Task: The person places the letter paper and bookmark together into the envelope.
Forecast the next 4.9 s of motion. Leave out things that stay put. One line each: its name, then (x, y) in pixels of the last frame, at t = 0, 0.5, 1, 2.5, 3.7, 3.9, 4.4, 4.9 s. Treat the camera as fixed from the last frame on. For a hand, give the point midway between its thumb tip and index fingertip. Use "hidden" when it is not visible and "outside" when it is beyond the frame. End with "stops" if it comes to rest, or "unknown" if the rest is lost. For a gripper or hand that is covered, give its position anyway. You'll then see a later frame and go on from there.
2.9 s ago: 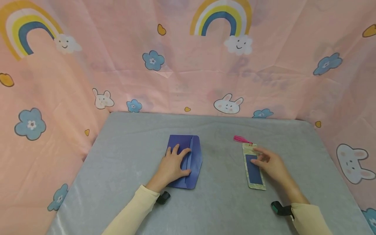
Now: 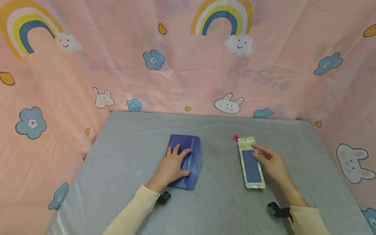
bookmark with pink tassel and blue paper: (251, 163) (241, 163) (227, 168) (207, 174) (203, 166) (203, 164) (201, 161) (197, 161)
right hand: (257, 149) (247, 148) (231, 152) (212, 159) (209, 152) (209, 150) (208, 150) (205, 151)

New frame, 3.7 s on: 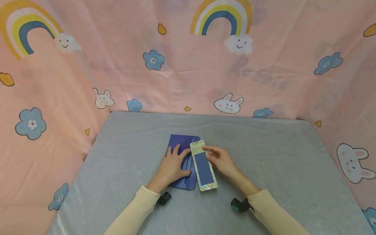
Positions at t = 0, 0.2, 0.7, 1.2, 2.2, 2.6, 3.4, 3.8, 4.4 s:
bookmark with pink tassel and blue paper: (203, 166) (203, 164) (201, 161) (197, 162) (193, 160) (192, 161) stops
right hand: (209, 152) (209, 151) (208, 150) (205, 151) (201, 149) (200, 149) stops

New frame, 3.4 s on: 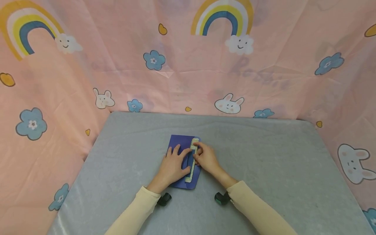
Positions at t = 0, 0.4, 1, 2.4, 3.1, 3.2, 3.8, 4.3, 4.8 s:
bookmark with pink tassel and blue paper: (192, 161) (192, 160) (191, 160) (190, 161) (190, 158) (190, 158) (190, 158) (191, 148) (191, 148)

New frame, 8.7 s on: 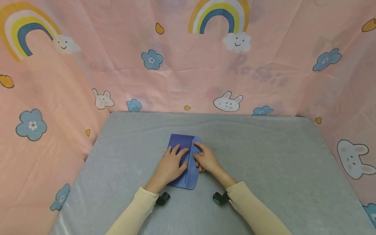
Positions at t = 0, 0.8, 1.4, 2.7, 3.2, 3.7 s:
blue envelope: (183, 161) (183, 162) (183, 162) (187, 162) (190, 161) (195, 158)
left hand: (192, 155) (193, 158) (192, 157) (196, 170) (199, 168) (205, 166)

